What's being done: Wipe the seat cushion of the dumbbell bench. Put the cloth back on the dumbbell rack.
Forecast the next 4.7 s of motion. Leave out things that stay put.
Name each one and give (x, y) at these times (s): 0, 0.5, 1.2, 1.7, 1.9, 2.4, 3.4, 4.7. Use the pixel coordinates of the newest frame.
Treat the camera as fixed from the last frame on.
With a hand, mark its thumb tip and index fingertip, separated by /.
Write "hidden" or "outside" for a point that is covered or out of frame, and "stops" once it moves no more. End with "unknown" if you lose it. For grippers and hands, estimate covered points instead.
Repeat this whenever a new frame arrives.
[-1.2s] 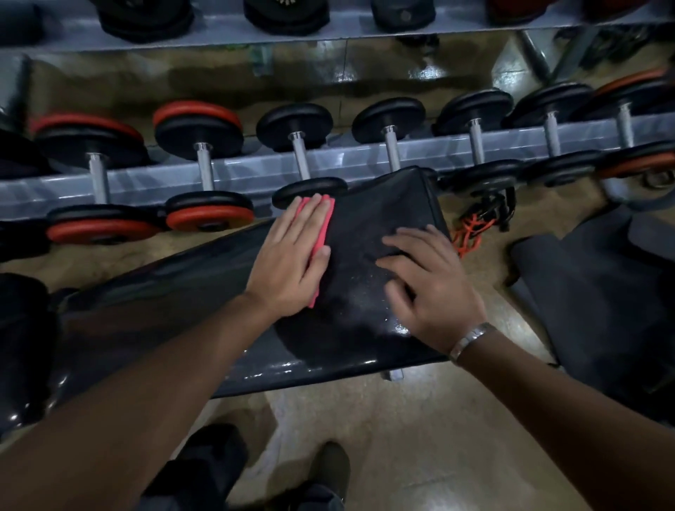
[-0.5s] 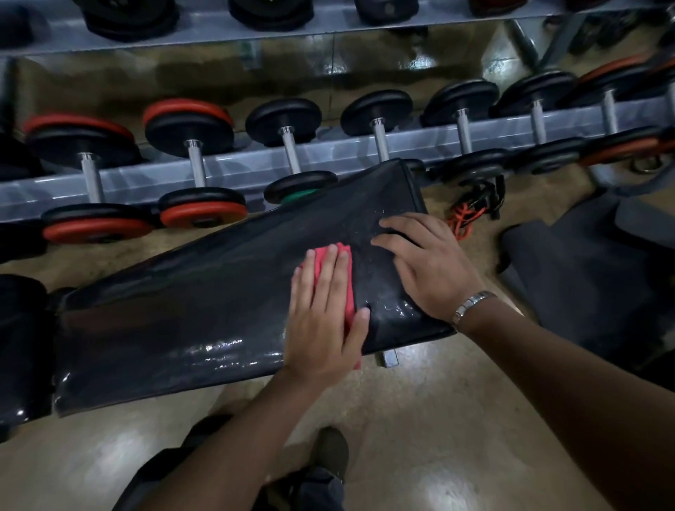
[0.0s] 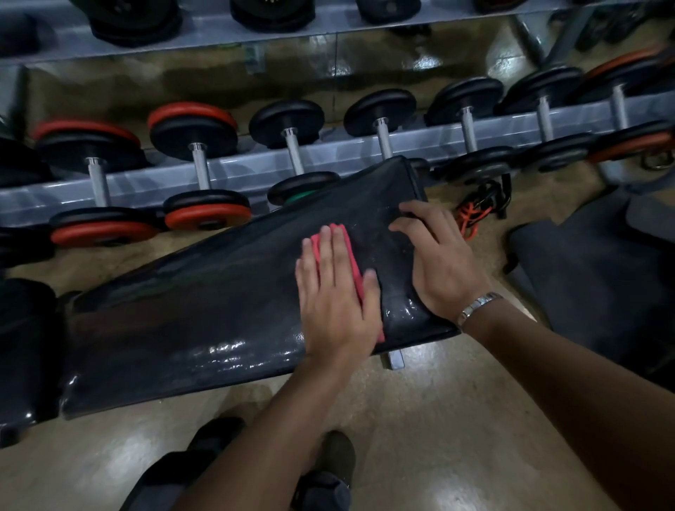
pink cleaning cloth: (344, 276) (355, 221) (377, 200) (380, 238) (393, 259) (411, 280) (413, 357) hidden
left hand: (364, 270)/(333, 230) (370, 204)/(349, 168) (379, 218)/(405, 175) (396, 244)/(398, 195) (412, 275)/(411, 221) (443, 303)/(439, 253) (446, 363)/(441, 383) unknown
right hand: (424, 242)/(401, 223) (425, 239)/(404, 225) (430, 240)/(415, 202) (432, 226)/(425, 199) (446, 224)/(437, 199) (459, 200)/(431, 197) (420, 245)/(390, 250) unknown

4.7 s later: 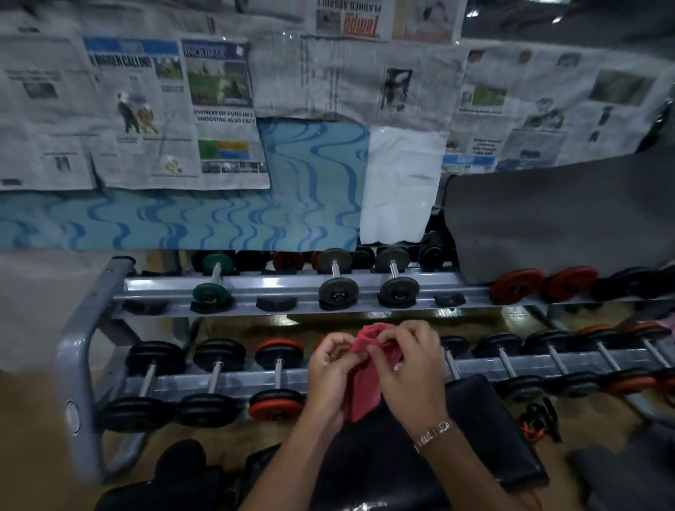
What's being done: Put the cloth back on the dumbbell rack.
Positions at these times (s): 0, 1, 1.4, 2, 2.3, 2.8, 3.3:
pink cleaning cloth: (367, 371) (356, 352) (355, 393) (344, 329) (362, 276) (359, 270) (345, 279)
left hand: (368, 358)/(362, 347) (359, 350)/(368, 334) (353, 369)/(343, 328) (343, 329)/(349, 330) (352, 277)/(345, 264) (347, 268)/(358, 256) (332, 272)/(337, 264)
right hand: (371, 350)/(379, 346) (358, 358)/(364, 349) (361, 339)/(354, 337) (363, 287)/(363, 280) (378, 262)/(369, 251) (365, 262)/(361, 256) (352, 274)/(347, 273)

